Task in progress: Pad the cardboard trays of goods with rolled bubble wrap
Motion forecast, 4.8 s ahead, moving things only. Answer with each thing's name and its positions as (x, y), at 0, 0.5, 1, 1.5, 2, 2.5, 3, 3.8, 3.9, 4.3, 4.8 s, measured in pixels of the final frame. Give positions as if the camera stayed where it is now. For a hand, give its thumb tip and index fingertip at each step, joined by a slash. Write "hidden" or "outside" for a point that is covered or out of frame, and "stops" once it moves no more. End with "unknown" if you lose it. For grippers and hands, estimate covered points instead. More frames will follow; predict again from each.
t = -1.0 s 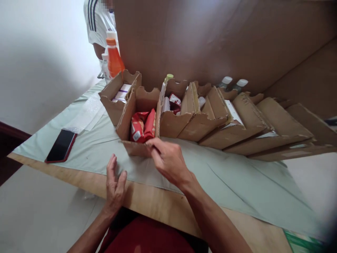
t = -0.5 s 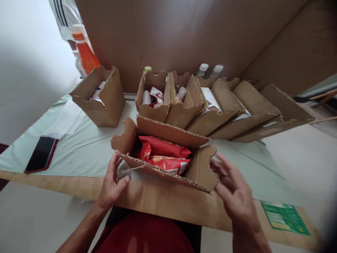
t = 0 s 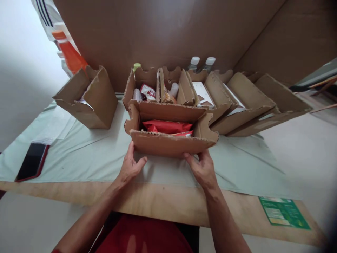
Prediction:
clear bubble wrap strip: (46, 126) (46, 126) (50, 122) (59, 140) (120, 181) (133, 196) (148, 191) (162, 180) (165, 182) (166, 185) (162, 179)
left hand: (145, 154)/(140, 137) (123, 174)/(128, 159) (52, 141)/(55, 139) (89, 156)/(91, 156) (148, 219)/(148, 224) (144, 194)/(150, 185) (126, 171)/(129, 166) (143, 185)/(149, 173) (142, 185)/(149, 173) (130, 166)/(136, 163) (124, 179)/(126, 177)
right hand: (185, 153)/(188, 145) (179, 172)/(183, 161) (176, 172)/(177, 167) (171, 174)/(170, 169) (155, 198)/(144, 195) (194, 179)/(190, 175) (185, 193)/(187, 196) (183, 187)/(181, 175) (203, 189)/(201, 177) (203, 175)/(196, 170) (207, 194)/(201, 190)

